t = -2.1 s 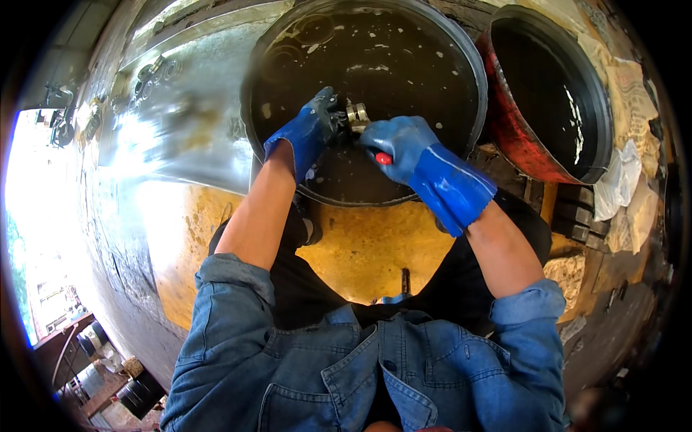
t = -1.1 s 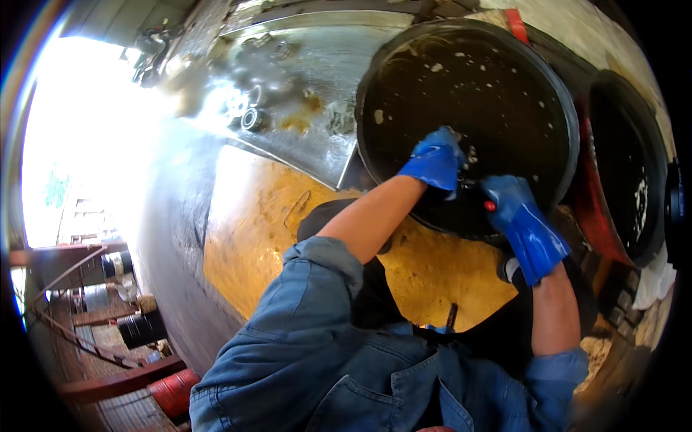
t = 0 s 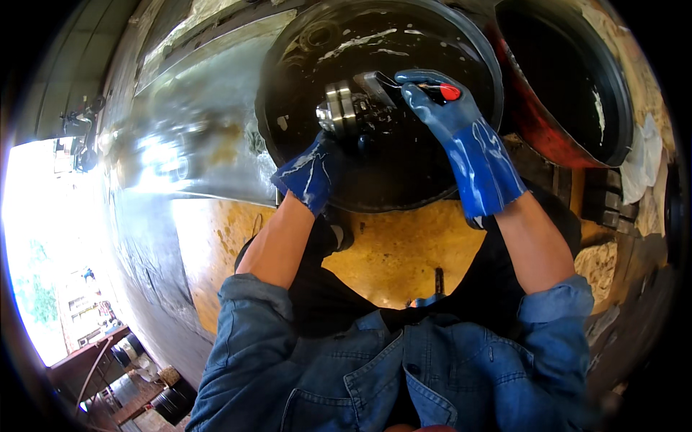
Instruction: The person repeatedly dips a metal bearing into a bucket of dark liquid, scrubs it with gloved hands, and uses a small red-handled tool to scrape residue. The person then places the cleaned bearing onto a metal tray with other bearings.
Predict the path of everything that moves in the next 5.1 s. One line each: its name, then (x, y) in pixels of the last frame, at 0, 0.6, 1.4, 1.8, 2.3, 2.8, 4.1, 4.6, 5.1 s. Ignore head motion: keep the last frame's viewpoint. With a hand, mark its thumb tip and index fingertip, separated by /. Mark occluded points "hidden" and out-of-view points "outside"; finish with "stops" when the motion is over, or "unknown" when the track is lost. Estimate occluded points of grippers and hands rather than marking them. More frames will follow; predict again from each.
steel roller bearing: (344, 109) (338, 105) (368, 129) (368, 133) (371, 131) (371, 136) (380, 126) (376, 132) (371, 131)
brush with red-tipped black handle: (402, 87) (404, 100) (391, 108) (391, 110) (382, 119) (384, 124) (403, 106) (385, 119) (381, 128)
left hand: (360, 140)/(362, 132) (342, 132)/(353, 130) (362, 140)/(379, 143) (363, 137)/(380, 142) (367, 141)/(379, 146) (365, 132)/(375, 133) (367, 134)/(372, 136) (367, 137)/(371, 140) (370, 142)/(372, 144)
right hand: (406, 91)/(402, 81) (407, 107)/(402, 92) (392, 107)/(390, 97) (391, 112)/(387, 101) (380, 120)/(378, 112) (384, 124)/(382, 115) (400, 107)/(398, 101) (380, 120)/(381, 113) (378, 129)/(377, 120)

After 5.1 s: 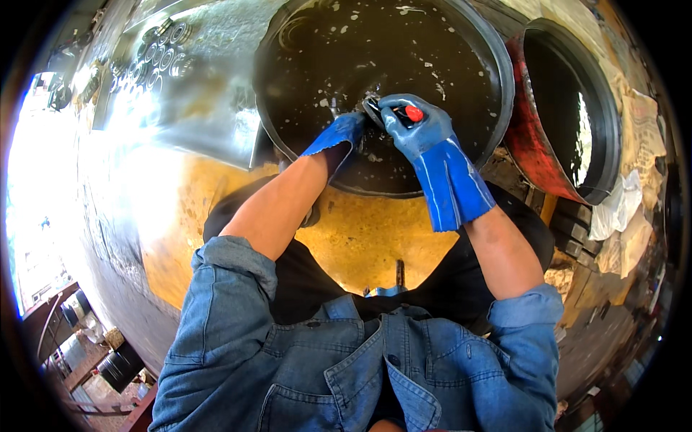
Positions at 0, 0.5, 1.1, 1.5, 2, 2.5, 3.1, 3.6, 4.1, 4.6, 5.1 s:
steel roller bearing: (370, 111) (375, 106) (366, 101) (357, 103) (363, 107) (362, 101) (386, 111) (380, 109) (375, 106) stops
brush with red-tipped black handle: (390, 110) (399, 106) (419, 95) (383, 114) (387, 114) (392, 116) (420, 112) (457, 90) (479, 42) stops
left hand: (366, 122)/(367, 124) (366, 131)/(366, 130) (361, 120)/(358, 119) (359, 114)/(352, 116) (363, 118)/(354, 111) (361, 114)/(353, 109) (370, 125)/(370, 118) (370, 122)/(373, 123) (372, 117)/(380, 113) (377, 108)/(366, 105) (374, 123)/(353, 106)
right hand: (387, 111)/(388, 101) (397, 110)/(398, 101) (412, 96)/(412, 88) (384, 117)/(382, 106) (386, 116)/(384, 104) (393, 124)/(391, 113) (417, 118)/(416, 107) (455, 83)/(456, 82) (501, 64)/(497, 64) (420, 108)/(423, 108) (381, 112)/(389, 110)

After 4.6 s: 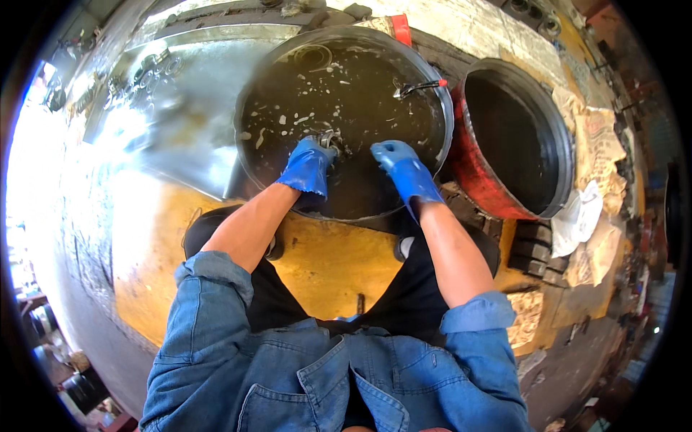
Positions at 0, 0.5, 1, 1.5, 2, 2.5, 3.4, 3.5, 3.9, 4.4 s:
steel roller bearing: (328, 144) (330, 147) (318, 153) (321, 172) (318, 157) (316, 150) (343, 138) (338, 138) (337, 140) (342, 146)
left hand: (334, 148)/(326, 146) (332, 161)/(315, 147) (318, 161)/(302, 150) (315, 167)/(304, 170) (315, 158)/(324, 153) (311, 153)/(321, 150) (302, 141)/(314, 130) (300, 142)/(311, 130) (299, 143)/(307, 131) (300, 131)/(305, 109)
right hand: (371, 147)/(375, 148) (338, 152)/(346, 151) (335, 164)/(339, 160) (334, 174)/(338, 168) (321, 165)/(326, 160) (315, 169)/(318, 158) (339, 151)/(344, 143) (339, 151)/(344, 143) (333, 153)/(344, 148) (345, 153)/(352, 142)

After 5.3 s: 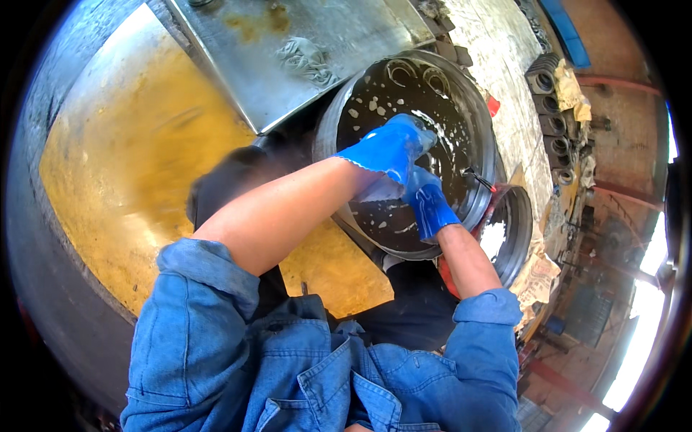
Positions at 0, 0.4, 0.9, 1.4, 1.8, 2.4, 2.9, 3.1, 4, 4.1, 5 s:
left hand: (431, 140)/(416, 130) (413, 167)/(419, 145) (418, 145)/(421, 140) (419, 142)/(418, 139) (420, 155)/(422, 141) (424, 144)/(424, 134) (427, 142)/(417, 136) (436, 157)/(430, 144) (430, 124)/(430, 117) (427, 125)/(428, 118) (444, 123)/(432, 110)
right hand: (402, 186)/(405, 176) (390, 172)/(391, 163) (392, 175)/(397, 174) (397, 181)/(398, 178) (399, 175)/(398, 173) (391, 169)/(396, 167) (402, 179)/(400, 173) (406, 181)/(402, 168) (402, 182)/(401, 173) (400, 179)/(400, 170) (400, 176)/(400, 170)

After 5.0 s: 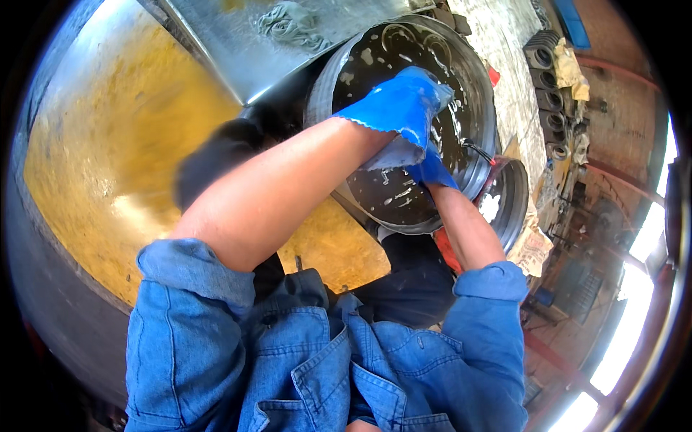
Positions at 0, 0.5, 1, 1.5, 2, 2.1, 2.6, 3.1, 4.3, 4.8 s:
left hand: (447, 95)/(434, 81) (451, 112)/(445, 89) (437, 93)/(431, 84) (437, 104)/(427, 85) (443, 96)/(429, 83) (442, 94)/(429, 81) (440, 94)/(424, 81) (449, 100)/(435, 93) (453, 102)/(441, 86) (450, 94)/(433, 89)

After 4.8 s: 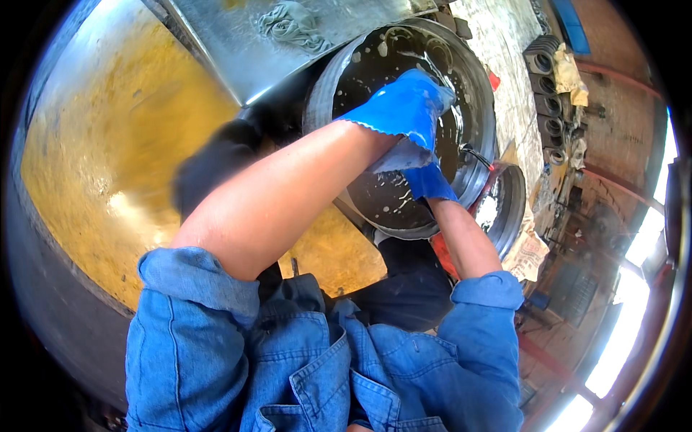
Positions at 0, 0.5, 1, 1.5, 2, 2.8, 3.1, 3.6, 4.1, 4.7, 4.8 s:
steel roller bearing: hidden hidden hidden hidden hidden (406, 167) (387, 158) (399, 151) (377, 116) (378, 122) (380, 128)
left hand: (445, 94)/(427, 88) (441, 100)/(429, 82) (445, 115)/(436, 91) (440, 90)/(424, 80) (440, 84)/(428, 79) (408, 159)/(403, 146) (385, 148)/(379, 147) (385, 138)/(382, 141) (372, 109)/(368, 99) (374, 135)/(374, 113) (374, 139)/(376, 118)
right hand: (390, 154)/(390, 150) (393, 146)/(394, 138) (394, 151)/(395, 144) (393, 157)/(392, 151) (397, 154)/(399, 147) (408, 179)/(400, 167) (396, 171)/(385, 166) (417, 167)/(400, 166) (439, 170)/(423, 160) (454, 158)/(436, 156) (452, 153)/(442, 148)

